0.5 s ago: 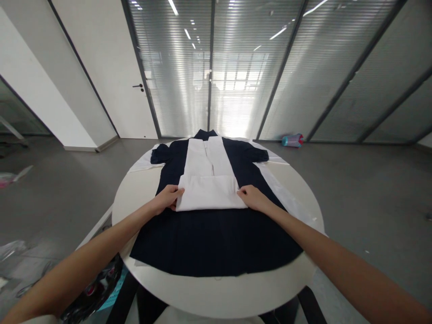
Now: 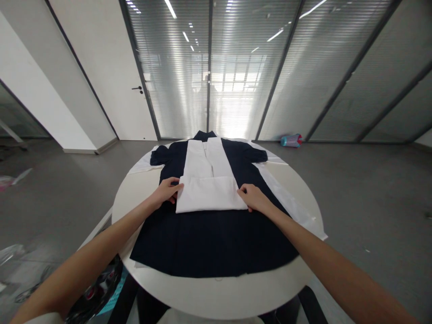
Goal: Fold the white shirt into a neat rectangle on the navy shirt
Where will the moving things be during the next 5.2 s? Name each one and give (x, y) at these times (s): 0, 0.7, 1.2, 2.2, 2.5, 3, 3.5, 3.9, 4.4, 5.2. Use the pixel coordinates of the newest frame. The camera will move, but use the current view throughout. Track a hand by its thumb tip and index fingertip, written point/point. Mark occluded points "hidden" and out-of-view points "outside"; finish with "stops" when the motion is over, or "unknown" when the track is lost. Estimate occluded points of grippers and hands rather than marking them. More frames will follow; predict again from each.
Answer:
white shirt: (210, 176) (210, 175) (210, 175) (210, 175) (207, 175) (209, 173) (209, 172) (210, 172) (211, 189) (211, 202)
left hand: (187, 185)/(183, 184) (181, 184)/(176, 179) (183, 201)/(177, 203) (181, 197)/(178, 195) (204, 188)/(208, 182) (205, 195)/(206, 180) (202, 207)/(206, 203) (203, 202)/(205, 202) (210, 200)/(217, 189) (195, 149)/(192, 149)
right hand: (238, 191)/(239, 197) (238, 183)/(240, 189) (241, 196)/(243, 200) (242, 191)/(239, 183) (210, 191)/(208, 179) (209, 193)/(209, 180) (229, 206)/(229, 202) (232, 201)/(233, 205) (224, 191)/(221, 189) (220, 151)/(221, 150)

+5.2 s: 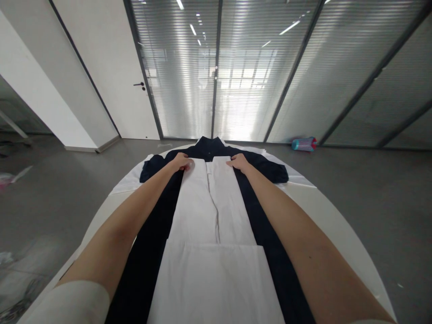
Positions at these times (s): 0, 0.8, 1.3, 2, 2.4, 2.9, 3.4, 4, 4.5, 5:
white shirt: (213, 234) (214, 251) (214, 249) (214, 254) (214, 253) (214, 254) (213, 255) (215, 250) (214, 247) (215, 244)
left hand: (195, 161)/(192, 161) (179, 217)/(185, 207) (194, 216)/(200, 209) (207, 228)/(207, 217) (208, 226)/(209, 218) (207, 230)/(212, 224) (200, 227)/(208, 220) (207, 198)/(211, 188) (208, 208)/(201, 187) (188, 194)/(183, 188)
right hand: (227, 165)/(228, 163) (242, 220)/(233, 210) (231, 218)/(224, 213) (227, 229)/(229, 224) (231, 227)/(231, 228) (224, 239)/(228, 230) (226, 229)/(227, 227) (211, 191)/(210, 183) (218, 201)/(223, 186) (231, 195)/(235, 188)

